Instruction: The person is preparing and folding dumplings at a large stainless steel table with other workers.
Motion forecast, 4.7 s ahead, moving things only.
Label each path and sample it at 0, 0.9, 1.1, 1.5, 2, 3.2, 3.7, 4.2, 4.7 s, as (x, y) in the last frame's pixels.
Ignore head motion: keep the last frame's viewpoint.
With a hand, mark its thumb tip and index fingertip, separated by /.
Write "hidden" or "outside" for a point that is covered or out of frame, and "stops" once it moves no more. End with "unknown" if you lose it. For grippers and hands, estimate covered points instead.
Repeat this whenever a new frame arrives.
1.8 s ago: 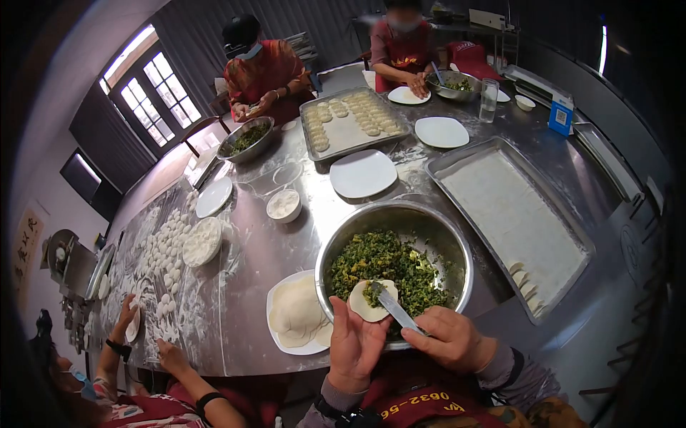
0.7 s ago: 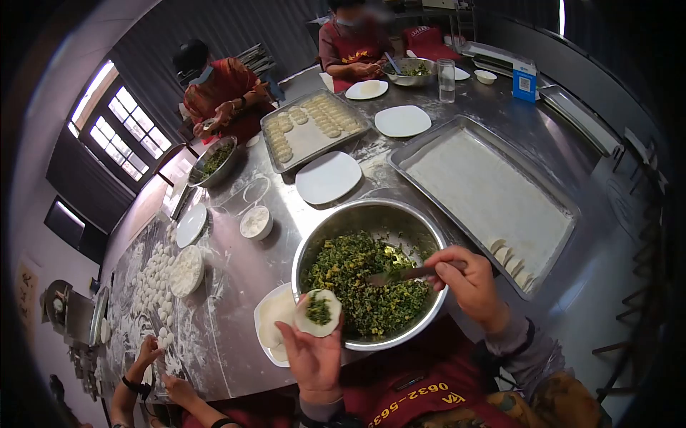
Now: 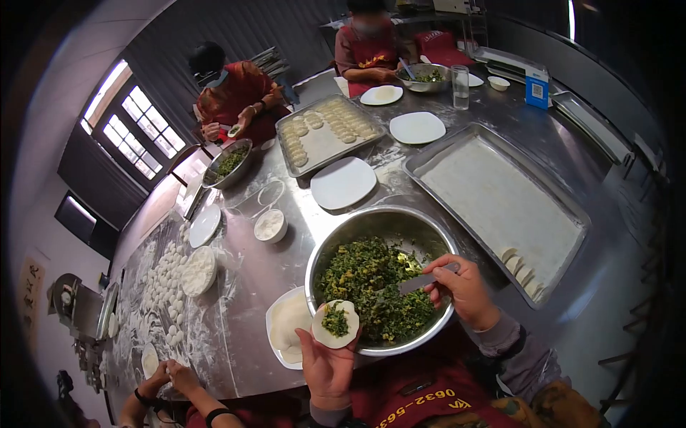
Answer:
dumpling wrapper with green filling: (336, 323) (338, 318) (341, 320) (341, 320) (346, 323) (335, 317) (347, 319) (354, 317) (357, 318)
flat metal filling spatula: (424, 280) (376, 304) (371, 311) (371, 317) (370, 317) (399, 295) (409, 307) (414, 310) (398, 333)
left hand: (294, 329)/(324, 306) (296, 324)/(328, 299) (297, 325)/(329, 301) (301, 324)/(331, 300) (308, 322)/(336, 300) (307, 315)/(329, 297) (315, 309)/(347, 295) (322, 308)/(352, 293) (321, 316)/(353, 296)
right hand: (437, 268)/(427, 271) (411, 323)/(398, 315) (407, 330)/(394, 323) (408, 341)/(392, 336) (408, 341)/(393, 334) (434, 301)/(424, 296) (435, 326)/(432, 314) (435, 326)/(434, 314) (430, 358)/(420, 349)

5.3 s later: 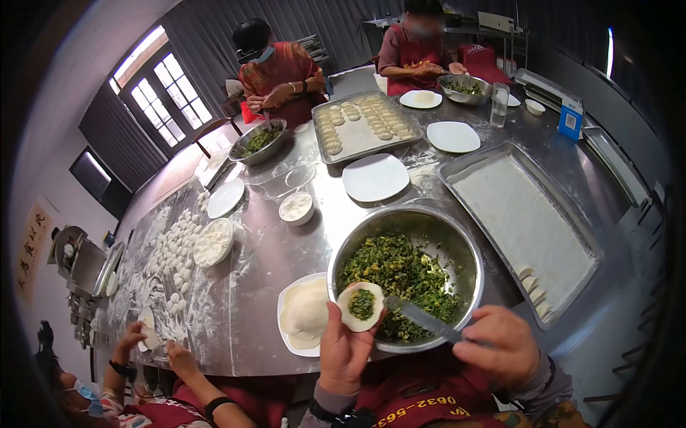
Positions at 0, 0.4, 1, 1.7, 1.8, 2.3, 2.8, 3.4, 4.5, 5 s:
dumpling wrapper with green filling: (360, 306) (378, 319) (409, 342) (407, 346) (400, 341) stops
flat metal filling spatula: (427, 320) (450, 320) (461, 321) (475, 321) stops
left hand: (324, 302)/(355, 285) (342, 309)/(375, 295) (386, 322)/(418, 313) (413, 360)/(417, 328) (402, 354)/(399, 318) (395, 352)/(388, 312) (405, 351)/(392, 314) (404, 350)/(398, 328) (404, 351)/(401, 328) (402, 348)/(398, 323)
right hand: (466, 353)/(459, 346) (465, 328)/(459, 320) (424, 349)/(427, 342) (404, 346)/(399, 338) (419, 326)/(415, 318) (408, 345)/(406, 332) (416, 343)/(418, 337) (417, 342)/(420, 336) (417, 340)/(418, 333) (415, 346)/(420, 342)

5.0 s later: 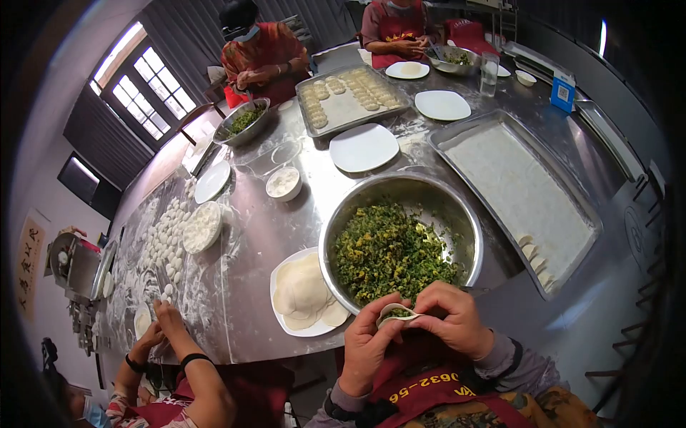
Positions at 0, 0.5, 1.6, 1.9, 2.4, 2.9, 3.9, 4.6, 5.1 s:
dumpling wrapper with green filling: (397, 315) (398, 321) (405, 310) (404, 316) (406, 313) (403, 315) (396, 319) (364, 318) (376, 328)
left hand: (402, 322)/(395, 296) (409, 327)/(396, 294) (399, 320)/(394, 289) (407, 326)/(405, 299) (401, 319)/(391, 285) (407, 322)/(409, 298) (393, 322)/(393, 296) (365, 318)/(359, 291) (380, 328)/(378, 300)
right hand: (416, 319)/(420, 314) (415, 316)/(416, 306) (419, 312)/(425, 304) (416, 313)/(422, 307) (419, 314)/(421, 304) (414, 316)/(417, 308) (401, 316)/(402, 307) (366, 324)/(370, 322) (376, 327)/(377, 324)

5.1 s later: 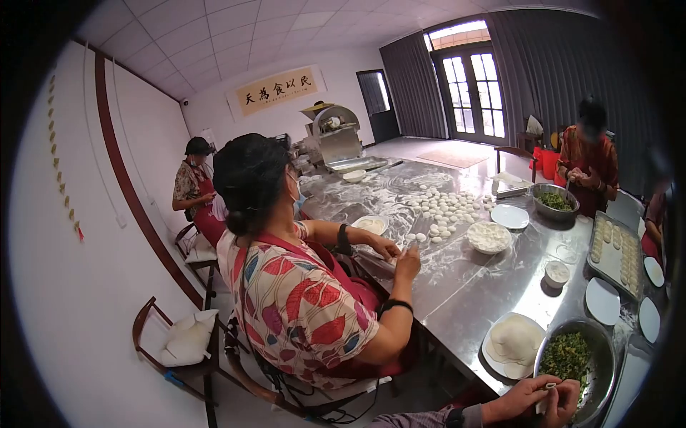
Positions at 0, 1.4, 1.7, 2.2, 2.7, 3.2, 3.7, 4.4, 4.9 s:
dumpling wrapper with green filling: (548, 391) (544, 394) (548, 388) (544, 406) (542, 408) (539, 408) (543, 406) (543, 392) hidden
left hand: (548, 392)/(560, 380) (541, 398)/(554, 378) (545, 397)/(558, 367) (540, 404)/(558, 381) (546, 404)/(555, 391) (543, 407)/(551, 396) (542, 405)/(549, 395) (543, 398)/(549, 384) (553, 381)/(558, 380)
right hand: (553, 388)/(555, 387) (549, 386)/(554, 383) (550, 388)/(554, 374) (553, 391)/(550, 387) (549, 395)/(548, 393) (545, 398)/(545, 397) (545, 397)/(544, 395) (547, 390)/(545, 386) (550, 387)/(549, 381)

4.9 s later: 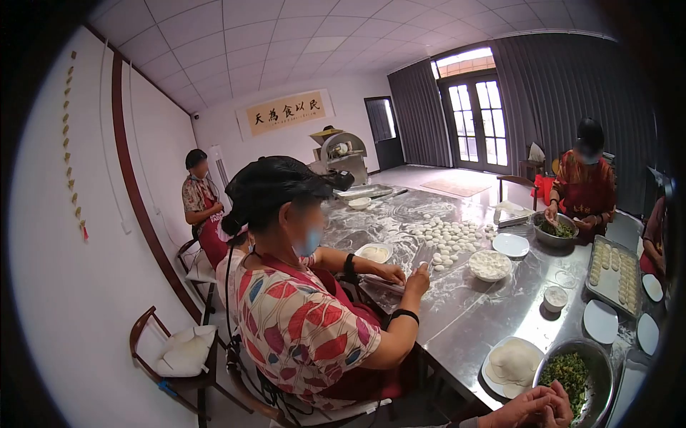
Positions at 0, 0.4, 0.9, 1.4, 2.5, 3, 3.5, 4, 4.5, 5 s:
dumpling wrapper with green filling: hidden hidden hidden hidden hidden (532, 409) (530, 413) (532, 412) (532, 412) (548, 397)
left hand: (551, 397)/(556, 395) (548, 390)/(555, 404) (540, 399)/(545, 414) (538, 413)/(555, 412) (540, 400)/(549, 410) (536, 394)/(546, 403) (538, 394)/(546, 403) (538, 393)/(546, 400) (536, 394)/(547, 400) (545, 375)/(561, 384)
right hand: (548, 403)/(547, 397) (535, 416)/(535, 411) (525, 423)/(529, 416) (525, 420)/(527, 418) (529, 416)/(529, 414) (529, 411)/(531, 407) (533, 408)/(534, 405) (537, 407)/(537, 403) (539, 410)/(540, 404) (551, 397)/(557, 387)

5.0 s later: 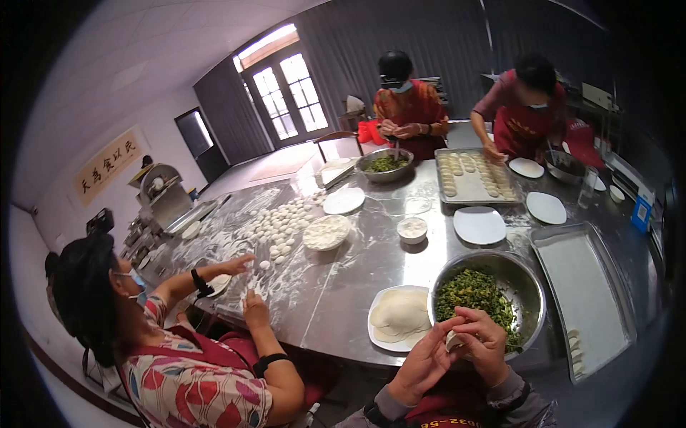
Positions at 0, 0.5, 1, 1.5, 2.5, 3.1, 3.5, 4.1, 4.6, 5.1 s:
dumpling wrapper with green filling: (454, 340) (460, 338) (471, 338) (476, 345) (484, 355) (498, 355) (598, 292) (570, 319) stops
left hand: (433, 324)/(461, 319) (433, 321)/(465, 316) (443, 319)/(478, 319) (444, 320)/(478, 320) (463, 324)/(494, 331) (478, 319)/(500, 321) (404, 319)/(430, 311) (413, 322)/(431, 319) (412, 320)/(429, 316) (374, 315)/(378, 312)
right hand: (458, 338)/(457, 328) (469, 332)/(467, 322) (479, 333)/(478, 319) (475, 352)/(485, 318) (489, 359)/(489, 340) (501, 355)/(501, 335) (597, 296)/(597, 285) (573, 319)/(573, 311) (572, 321)/(571, 317) (571, 319)/(569, 318)

